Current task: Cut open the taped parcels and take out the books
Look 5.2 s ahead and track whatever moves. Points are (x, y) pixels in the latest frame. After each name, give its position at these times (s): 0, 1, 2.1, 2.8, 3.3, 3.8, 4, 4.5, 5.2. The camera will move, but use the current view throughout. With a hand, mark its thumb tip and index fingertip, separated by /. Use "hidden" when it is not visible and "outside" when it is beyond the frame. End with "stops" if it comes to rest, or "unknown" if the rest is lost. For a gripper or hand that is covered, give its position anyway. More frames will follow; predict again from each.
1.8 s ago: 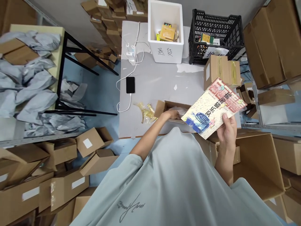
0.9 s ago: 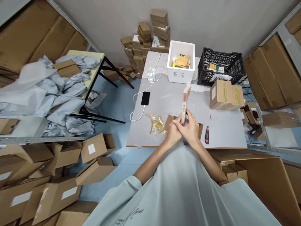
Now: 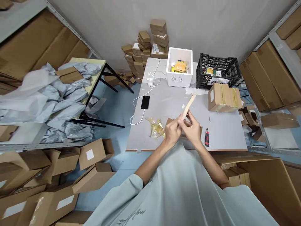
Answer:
paperback book with illustrated cover: (188, 107) (189, 105) (184, 112) (182, 104) (187, 112) (186, 123) (188, 113) (191, 111) (190, 119)
left hand: (186, 121)/(185, 117) (187, 124)/(187, 119) (178, 117)/(177, 111) (181, 113)/(180, 111) (175, 111)/(175, 110) (173, 116)/(171, 117) (174, 117)/(168, 112) (176, 113)/(174, 113) (187, 114)/(187, 110)
right hand: (181, 118)/(185, 109) (180, 118)/(182, 116) (187, 113)/(185, 112) (179, 115)/(182, 107) (189, 114)/(188, 114) (192, 120)/(188, 114) (193, 118)/(195, 106) (195, 114)/(196, 117) (195, 117)/(191, 115)

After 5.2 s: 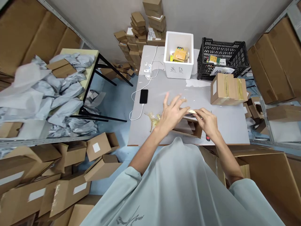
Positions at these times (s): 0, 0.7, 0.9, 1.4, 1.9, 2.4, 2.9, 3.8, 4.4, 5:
paperback book with illustrated cover: (190, 114) (197, 101) (209, 81) (217, 58) stops
crumpled yellowish packing tape: (154, 121) (154, 121) (154, 121) (154, 121) (154, 121) (159, 118) (169, 120) (190, 126) (185, 130) (184, 130)
left hand: (187, 110)/(186, 106) (205, 102)/(200, 101) (218, 77)/(211, 79) (172, 85)/(169, 82) (158, 124)/(144, 120) (169, 125)/(160, 117) unknown
right hand: (195, 114)/(192, 111) (216, 104)/(210, 103) (228, 82)/(223, 82) (215, 96)/(215, 97) (189, 125)/(190, 124) (202, 134)/(208, 135) (202, 132)/(206, 132) (202, 130)/(202, 125) (198, 122)/(196, 120) (200, 122)/(198, 121)

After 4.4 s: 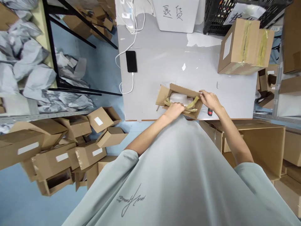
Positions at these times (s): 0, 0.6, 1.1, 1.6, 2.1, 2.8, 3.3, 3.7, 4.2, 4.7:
opened cardboard box: (181, 102) (183, 100) (183, 101) (182, 104) (179, 107) (84, 169) (16, 206) outside outside outside
crumpled yellowish packing tape: (185, 105) (184, 105) (184, 105) (184, 105) (178, 106) (81, 173) (17, 208) outside outside hidden
left hand: (181, 109)/(185, 111) (156, 99)/(155, 100) (161, 95)/(165, 94) (164, 94)/(161, 87) (160, 113)/(157, 114) (75, 196)/(83, 192) outside/(33, 222) outside outside outside
right hand: (201, 96)/(198, 93) (203, 96)/(201, 95) (203, 97)/(200, 95) (203, 103)/(206, 100) (195, 109)/(195, 110) (96, 162)/(111, 152) (13, 196)/(40, 180) outside outside outside

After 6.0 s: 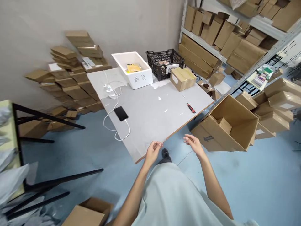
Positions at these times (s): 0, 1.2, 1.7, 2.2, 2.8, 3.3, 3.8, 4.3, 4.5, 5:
taped cardboard parcel: (189, 76) (185, 78) (199, 84) (166, 113) stops
left hand: (162, 142)/(161, 144) (192, 81)/(191, 86) (179, 82)/(178, 87) (157, 112)/(155, 114) (155, 119)/(154, 120) (159, 122)/(155, 120) (156, 123)/(158, 125) (157, 115)/(155, 117) (157, 116)/(156, 118) (162, 123)/(160, 121)
right hand: (185, 137)/(184, 135) (186, 79)/(190, 77) (202, 86)/(206, 79) (178, 113)/(171, 108) (174, 113)/(173, 103) (175, 106)/(174, 106) (178, 110)/(177, 111) (175, 102)/(175, 106) (174, 103)/(175, 107) (177, 111)/(175, 111)

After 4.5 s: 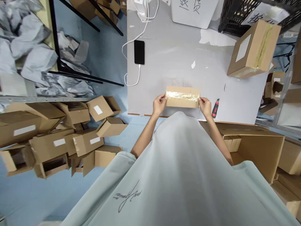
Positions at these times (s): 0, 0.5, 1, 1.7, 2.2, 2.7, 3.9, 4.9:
taped cardboard parcel: (182, 97) (182, 96) (183, 94) (188, 91) (200, 89) (185, 93) (181, 97) (192, 88)
left hand: (167, 96)/(166, 95) (168, 105)/(169, 99) (169, 96)/(168, 95) (174, 99)/(171, 96) (188, 96)/(185, 91) (176, 99)/(173, 93) (168, 100)/(166, 98) (188, 86)/(186, 79)
right hand: (198, 97)/(197, 99) (194, 106)/(194, 101) (196, 98)/(195, 98) (199, 101)/(194, 102) (204, 97)/(206, 91) (193, 100)/(192, 93) (192, 101)/(192, 99) (237, 76)/(247, 74)

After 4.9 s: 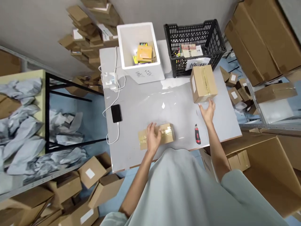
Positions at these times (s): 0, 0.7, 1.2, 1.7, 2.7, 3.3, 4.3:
taped cardboard parcel: (156, 136) (157, 135) (157, 135) (156, 137) (143, 143) (145, 141) (160, 139)
taped cardboard parcel: (204, 83) (200, 86) (198, 73) stops
red and black utility knife: (198, 134) (198, 134) (198, 134) (197, 132) (143, 144) (143, 142) (182, 133)
left hand: (159, 130)/(156, 123) (192, 98)/(192, 91) (160, 120)/(159, 114) (146, 139)/(141, 130) (147, 145)/(147, 135) (147, 145)/(147, 134) (150, 143)/(149, 134)
right hand: (198, 104)/(207, 99) (196, 95)/(196, 99) (192, 88)/(195, 88) (194, 136)/(199, 133) (147, 143)/(154, 138) (147, 141)/(153, 137) (184, 133)/(186, 132)

